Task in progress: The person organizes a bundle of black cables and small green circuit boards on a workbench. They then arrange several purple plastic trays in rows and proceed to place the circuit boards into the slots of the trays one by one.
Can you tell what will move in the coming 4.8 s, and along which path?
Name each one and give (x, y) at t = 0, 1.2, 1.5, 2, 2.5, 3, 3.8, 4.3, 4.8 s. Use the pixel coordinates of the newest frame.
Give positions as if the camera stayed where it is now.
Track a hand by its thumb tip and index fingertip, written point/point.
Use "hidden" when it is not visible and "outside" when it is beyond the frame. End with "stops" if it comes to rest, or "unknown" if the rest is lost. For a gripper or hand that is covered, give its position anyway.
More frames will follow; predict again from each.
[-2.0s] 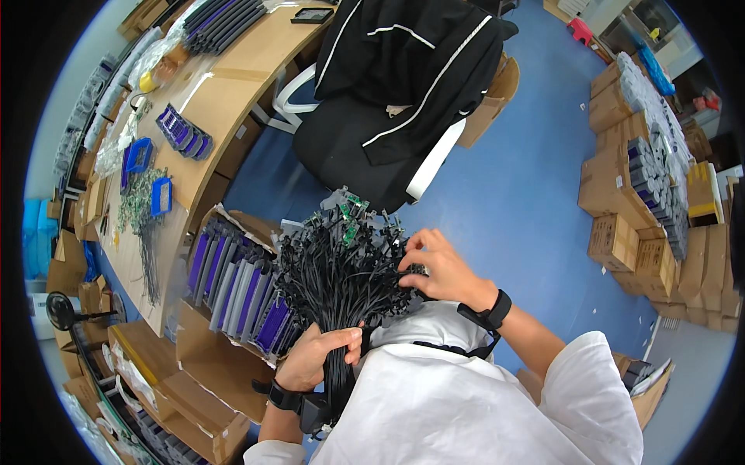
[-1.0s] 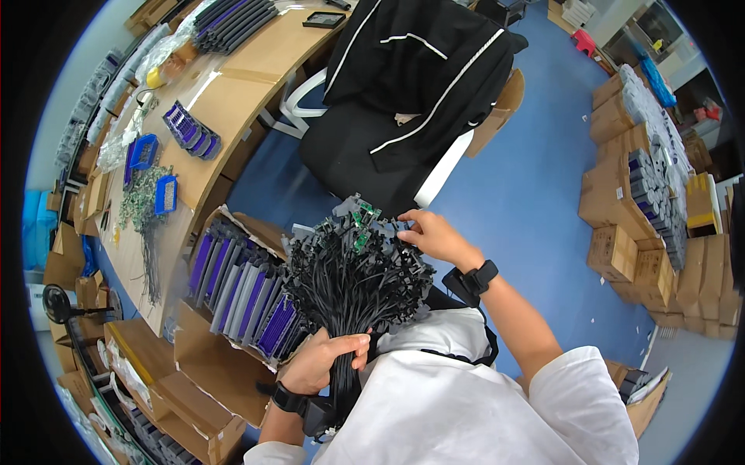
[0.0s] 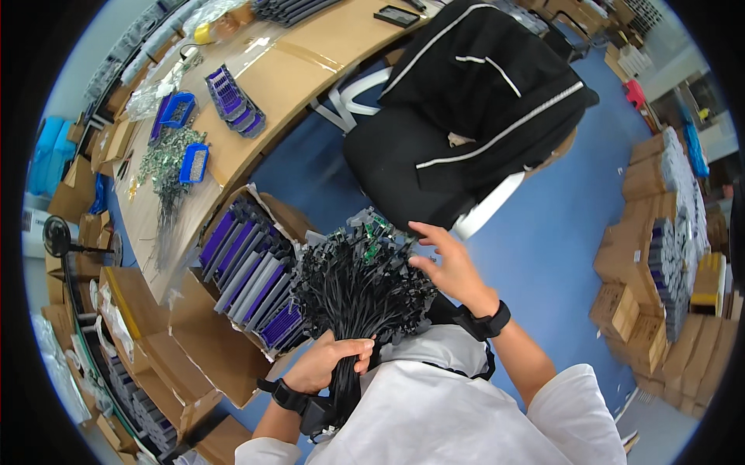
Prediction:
large bundle of black cables: (359, 288) (109, 243) (113, 282) (150, 326) (123, 303) (91, 236) (137, 232) (145, 239) (167, 251)
small bundle of black cables: (169, 203) (169, 203) (169, 203) (177, 204) (187, 198) (189, 198) (189, 196) (184, 198) (182, 202)
left hand: (368, 341)/(373, 344) (123, 282)/(131, 280) (136, 321)/(144, 318) (179, 359)/(185, 363) (144, 340)/(153, 338) (107, 265)/(115, 266) (174, 253)/(175, 252) (156, 280)/(173, 273) (171, 293)/(175, 290)
right hand: (413, 263)/(412, 225) (264, 141)/(250, 129) (190, 205)/(166, 197) (184, 229)/(171, 233) (197, 215)/(200, 216) (203, 212)/(204, 212) (203, 209)/(201, 212) (198, 213)/(191, 214) (205, 225)/(194, 231)

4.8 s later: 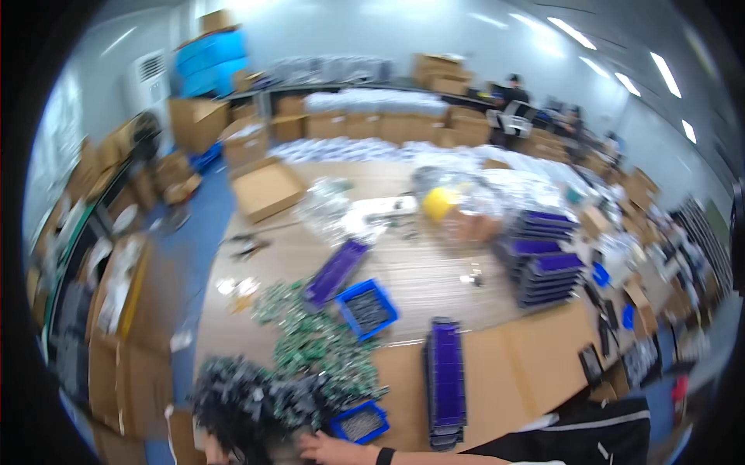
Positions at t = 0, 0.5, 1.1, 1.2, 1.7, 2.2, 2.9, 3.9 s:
office chair with black jacket: (582, 439) (582, 439) (568, 460) (567, 459) (577, 455) (544, 463) (551, 459) outside
left hand: (208, 426)/(216, 429) (280, 406)/(283, 410) (319, 442)/(317, 442) (321, 446)/(319, 445) outside/(318, 463) outside outside outside
right hand: (322, 464)/(304, 456) outside/(341, 464) (536, 446)/(542, 428) (531, 445)/(541, 424) (524, 434)/(533, 427) (546, 428)/(556, 419) (553, 430)/(562, 423) (679, 338)/(679, 340)

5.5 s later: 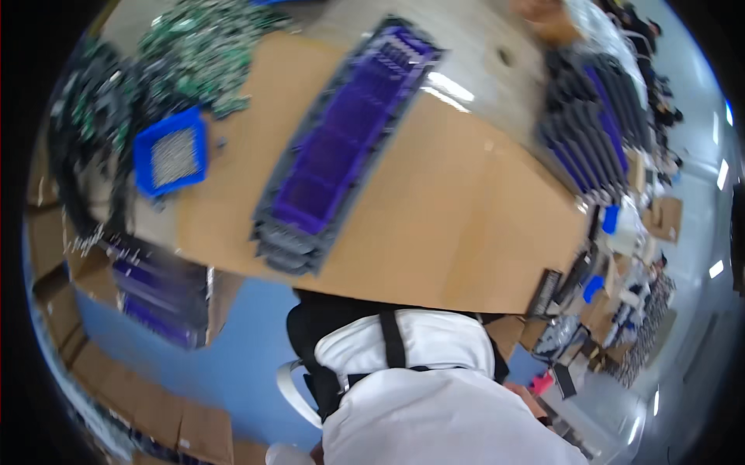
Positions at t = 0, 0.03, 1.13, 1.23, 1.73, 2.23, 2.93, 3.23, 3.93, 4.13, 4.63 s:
purple and gray plastic tray: hidden hidden hidden hidden hidden hidden hidden hidden (312, 201) (319, 175) (302, 156)
purple and gray plastic tray: hidden hidden hidden hidden hidden hidden hidden hidden (327, 172) (341, 164) (379, 167)
purple and gray plastic tray: (347, 134) (347, 134) (347, 134) (347, 134) (347, 134) (347, 134) (347, 134) (347, 134) (358, 126) (370, 133) (429, 159)
left hand: (365, 407)/(366, 412) (367, 408)/(367, 413) (292, 387)/(262, 383) (287, 381)/(257, 377) (242, 339)/(213, 323) (231, 297)/(212, 283) (73, 295)/(74, 266) (242, 256)/(207, 206) (330, 247)/(269, 208) (332, 245)/(290, 214) (304, 238)/(260, 208)
right hand: (501, 402)/(500, 392) (503, 404)/(501, 393) (457, 364)/(469, 355) (455, 360)/(467, 350) (438, 353)/(439, 347) (467, 334)/(470, 330) (527, 340)/(532, 327) (454, 315)/(475, 272) (349, 175)/(358, 160) (346, 183)/(345, 174) (412, 194)/(416, 168)

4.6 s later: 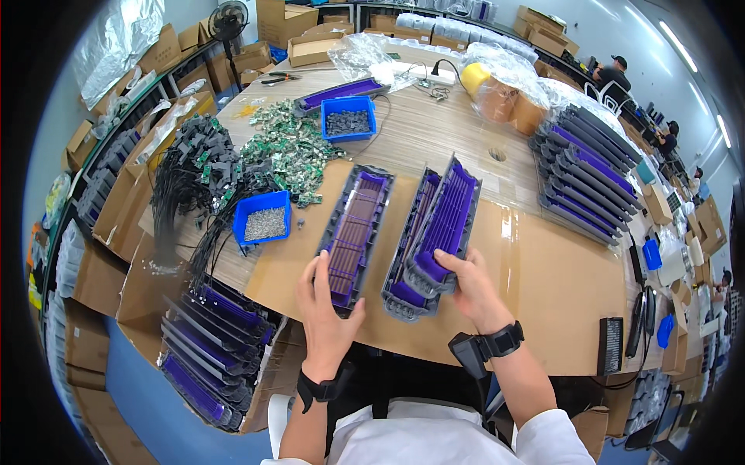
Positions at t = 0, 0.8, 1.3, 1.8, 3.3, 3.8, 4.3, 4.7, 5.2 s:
purple and gray plastic tray: (354, 236) (337, 227) stops
purple and gray plastic tray: (413, 250) (393, 241) (388, 238) stops
purple and gray plastic tray: (445, 227) (445, 247) (438, 255) stops
purple and gray plastic tray: hidden hidden hidden hidden hidden hidden hidden (503, 252) (479, 262)
purple and gray plastic tray: hidden hidden hidden hidden hidden (490, 259) (492, 271) (533, 274) (524, 275)
purple and gray plastic tray: hidden hidden hidden hidden (277, 279) (526, 279) (545, 279) (552, 283) (562, 288)
left hand: (355, 303)/(322, 254) (378, 318)/(362, 287) (341, 313)/(329, 295) (196, 351)/(196, 370) (281, 358)/(266, 330) (502, 297)/(483, 294) (472, 287)/(468, 277) (509, 299)/(513, 284) (494, 350)/(497, 321)
right hand: (437, 251)/(439, 239) (442, 289)/(451, 257) (458, 317)/(474, 274) (501, 329)/(501, 297) (490, 373)/(501, 330) (517, 303)/(514, 289) (540, 294)/(544, 280) (551, 307)/(552, 280) (561, 307)/(573, 280)

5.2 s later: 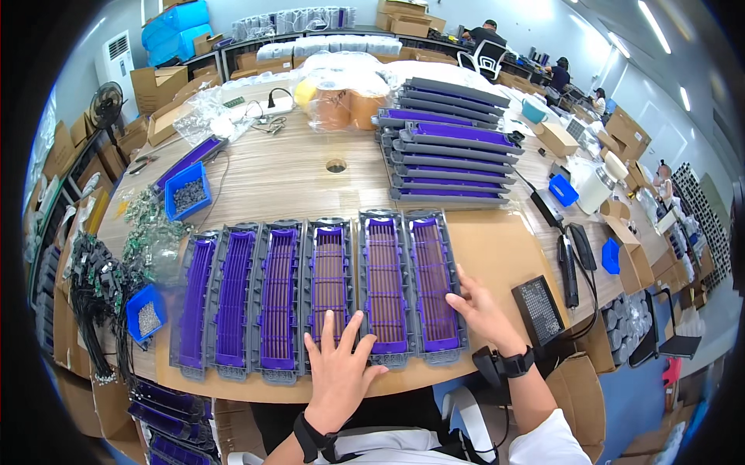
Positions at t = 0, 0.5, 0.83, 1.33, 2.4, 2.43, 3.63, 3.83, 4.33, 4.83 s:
purple and gray plastic tray: hidden hidden hidden (161, 410) (110, 350) (131, 344) (488, 278) (494, 281) (505, 268) (505, 268)
black screw holder plate: (538, 310) (538, 310) (538, 310) (538, 310) (538, 310) (538, 310) (538, 310) (538, 310) (555, 299) (546, 300)
left hand: (383, 370)/(370, 342) (393, 368)/(369, 337) (141, 389)/(132, 385) (179, 394)/(187, 409) (150, 441)/(124, 414) (169, 434)/(142, 404) (463, 357)/(463, 316) (460, 357)/(462, 319) (455, 357)/(462, 321) (417, 375)/(417, 329)
right hand: (448, 299)/(455, 264) (468, 313)/(460, 277) (499, 294)/(501, 264) (507, 301)/(510, 272) (441, 382)/(439, 333) (434, 388)/(432, 336) (494, 304)/(490, 286) (507, 306)/(510, 279) (517, 296)/(526, 274) (535, 331)/(560, 304)

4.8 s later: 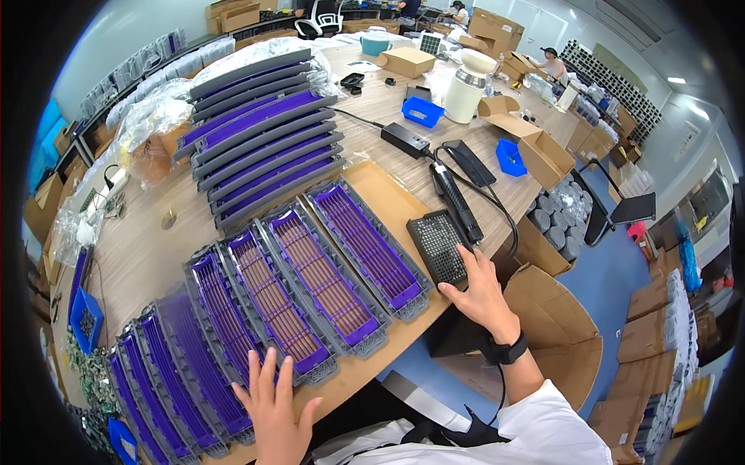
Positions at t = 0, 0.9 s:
black screw holder plate: (441, 249) (416, 231)
left hand: (318, 403)/(289, 362) (219, 448)/(171, 430)
right hand: (444, 288)/(462, 245) (407, 284)/(404, 251)

